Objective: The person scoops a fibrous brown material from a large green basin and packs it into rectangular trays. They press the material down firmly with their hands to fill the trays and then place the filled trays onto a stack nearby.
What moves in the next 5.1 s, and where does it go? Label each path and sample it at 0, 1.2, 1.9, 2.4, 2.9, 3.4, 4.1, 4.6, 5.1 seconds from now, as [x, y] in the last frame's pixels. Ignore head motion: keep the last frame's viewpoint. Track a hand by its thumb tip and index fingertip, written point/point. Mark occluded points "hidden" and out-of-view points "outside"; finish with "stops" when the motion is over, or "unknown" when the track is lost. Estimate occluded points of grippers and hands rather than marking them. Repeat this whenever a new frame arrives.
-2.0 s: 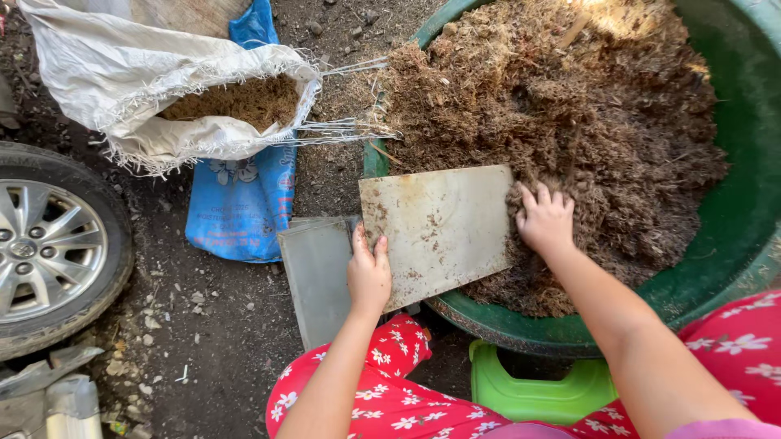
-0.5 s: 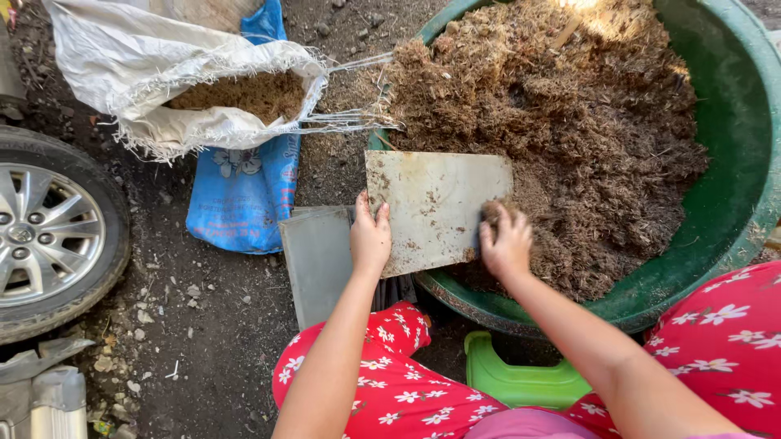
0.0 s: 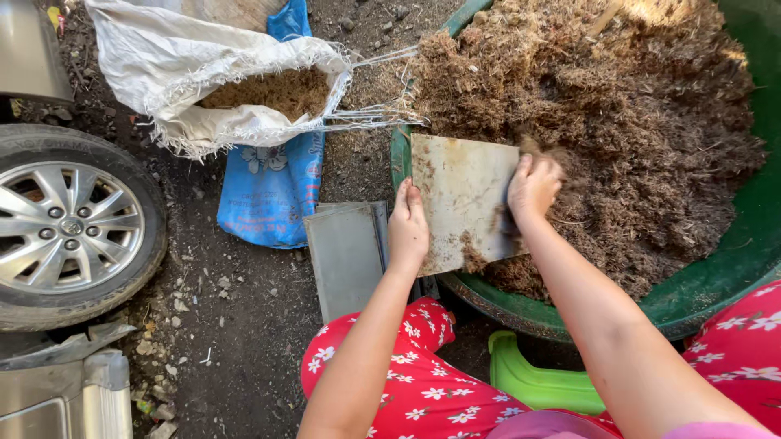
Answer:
pale grey rectangular metal sheet: [464, 201] [482, 187] [482, 194] [523, 152] [439, 180] [437, 192] [481, 211] stops
left hand: [411, 188]/[407, 179] [391, 158]/[414, 147] [449, 169]/[426, 161] [470, 149]/[466, 136] [369, 165]/[355, 137] [373, 177]/[363, 162] [421, 199]/[409, 189] [436, 191]/[416, 178] [443, 197]/[420, 181]
right hand: [521, 157]/[530, 159] [445, 225]/[449, 202] [539, 194]/[552, 185] [544, 248]/[576, 198] [548, 263]/[552, 218] [543, 217]/[570, 176] [493, 198]/[501, 188] [544, 179]/[550, 174] [514, 141]/[512, 126]

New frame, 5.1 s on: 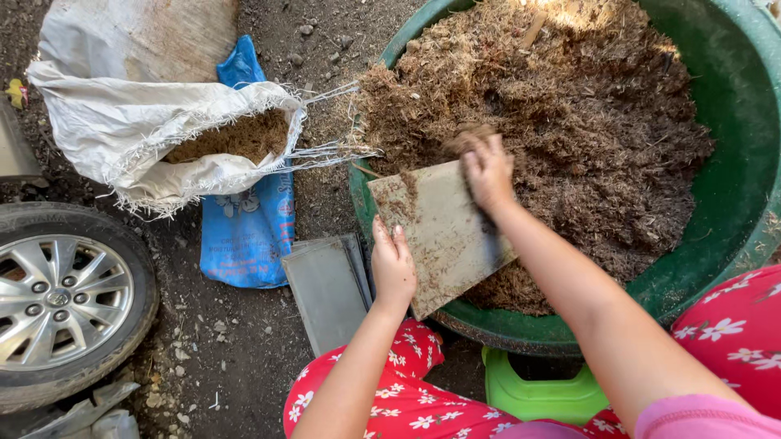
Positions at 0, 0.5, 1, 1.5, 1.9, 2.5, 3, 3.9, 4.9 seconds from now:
pale grey rectangular metal sheet: [442, 234] [453, 224] [427, 216] [414, 215] [408, 236] [427, 232] [439, 210] [437, 213] [425, 213]
left hand: [399, 222]/[377, 209] [399, 211]/[380, 196] [366, 208]/[351, 197] [348, 209]/[336, 195] [350, 236]/[337, 227] [363, 226]/[360, 215] [386, 195]/[371, 176] [362, 188]/[370, 162] [371, 190]/[369, 176]
right hand: [466, 152]/[463, 137] [530, 182]/[555, 157] [527, 221]/[577, 213] [438, 240]/[469, 216] [475, 209]/[481, 185] [515, 201]/[526, 189] [438, 255]/[434, 229] [376, 143]/[369, 117] [462, 175]/[462, 180]

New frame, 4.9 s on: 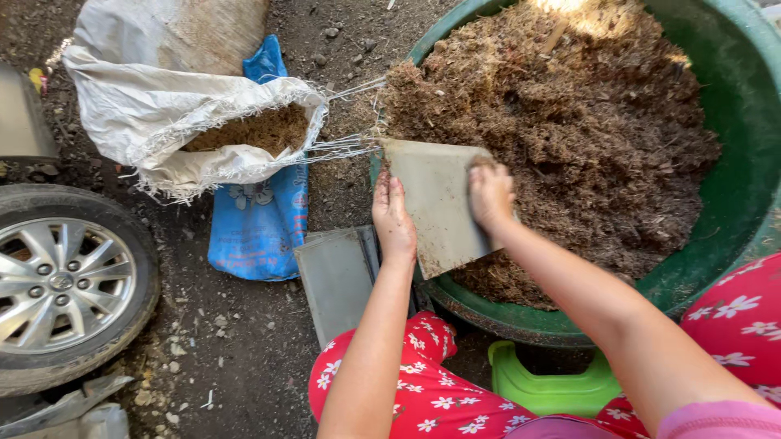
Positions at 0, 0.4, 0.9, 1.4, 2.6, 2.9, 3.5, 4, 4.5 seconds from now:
pale grey rectangular metal sheet: [442, 205] [442, 206] [457, 192] [456, 176] [451, 247] [453, 249] [459, 245] [404, 198] [431, 187]
left hand: [392, 179]/[388, 168] [391, 182]/[385, 170] [394, 165]/[399, 150] [400, 152]/[398, 146] [361, 245]/[358, 244] [380, 250]/[377, 255] [379, 249]/[381, 257] [332, 213]/[323, 204] [382, 183]/[373, 170]
right hand: [476, 174]/[475, 179] [473, 152]/[473, 145] [415, 181]/[422, 173] [448, 250]/[443, 227] [436, 255]/[429, 237] [509, 207]/[519, 187] [535, 207]/[535, 185] [522, 266]/[532, 223] [473, 220]/[492, 190]

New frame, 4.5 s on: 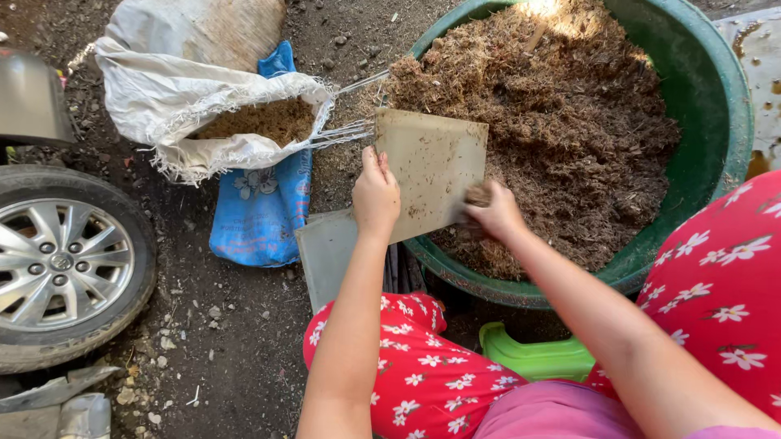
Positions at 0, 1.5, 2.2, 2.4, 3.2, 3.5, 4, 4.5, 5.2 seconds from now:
pale grey rectangular metal sheet: [427, 171] [432, 173] [347, 144] [268, 164] [337, 284] [338, 260] stops
left hand: [384, 160]/[375, 150] [382, 165]/[374, 153] [287, 148]/[283, 137] [195, 202]/[191, 200] [317, 337]/[328, 349] [270, 281]/[247, 301] [454, 131]/[412, 75] [461, 159]/[435, 111] [452, 165]/[427, 118]
right hand: [465, 208]/[483, 183] [497, 181]/[497, 156] [557, 121]/[553, 93] [550, 121]/[543, 94] [589, 125]/[591, 88] [614, 151]/[610, 124] outside [768, 216]/[768, 207] outside

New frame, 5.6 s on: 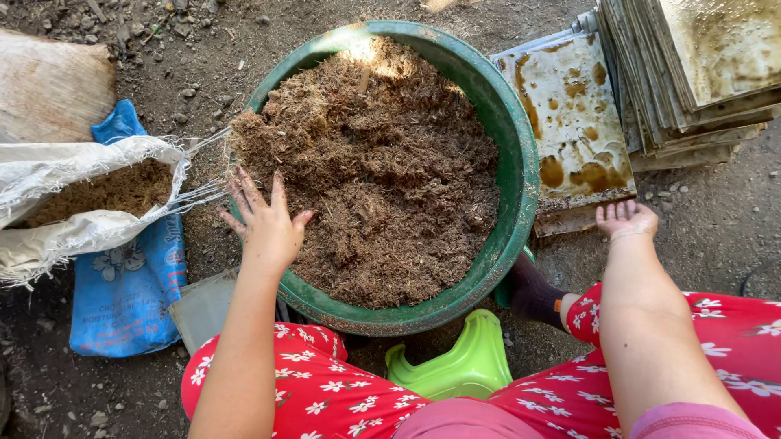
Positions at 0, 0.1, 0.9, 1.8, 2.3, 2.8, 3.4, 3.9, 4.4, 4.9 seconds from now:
brown-stained rectangular metal sheet: [569, 119] [569, 119] [569, 119] [593, 100] [562, 48] [383, 127] [349, 158] [315, 207] [282, 245] [298, 228]
left hand: [312, 214]/[276, 174] [312, 215]/[276, 176] [315, 214]/[282, 175] [335, 207]/[304, 165] [344, 185]/[316, 146] [298, 161]/[279, 149] [246, 179]/[241, 182] [254, 205]/[249, 214] [214, 240]/[205, 248] [254, 220]/[237, 218]
right hand: [641, 198]/[627, 190] [647, 199]/[632, 190] [649, 208]/[634, 195] [711, 107]/[691, 94] outside outside [456, 73]/[458, 75] [384, 266]/[383, 242] [380, 287]/[381, 239] [399, 305]/[392, 274]

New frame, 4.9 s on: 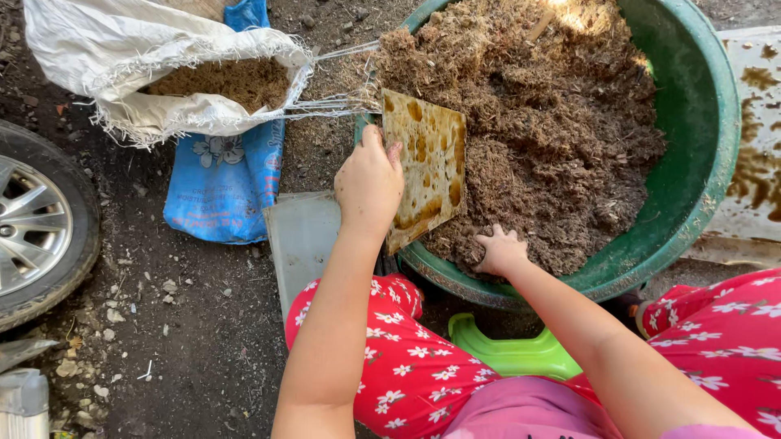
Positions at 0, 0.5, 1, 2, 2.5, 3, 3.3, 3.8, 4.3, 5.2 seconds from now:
brown-stained rectangular metal sheet: [423, 167] [456, 164] [467, 193] [448, 217] [446, 210] [441, 208] [446, 200] [439, 196] [370, 173] [433, 168]
left hand: [396, 146]/[376, 139] [408, 151]/[395, 149] [429, 172]/[422, 174] [414, 192]/[410, 194] [410, 180]/[406, 184] [395, 179]/[390, 179] [404, 170]/[398, 173] [404, 161]/[396, 156] [324, 158]/[310, 152] [375, 149]/[366, 140]
right hand: [477, 274]/[476, 242] [523, 229]/[528, 208] [458, 177]/[476, 157] [511, 167]/[522, 170] [457, 130]/[460, 129] [499, 213]/[518, 212] [433, 218]/[450, 204] [515, 201]/[546, 187] [529, 225]/[584, 214] [498, 263]/[513, 236]

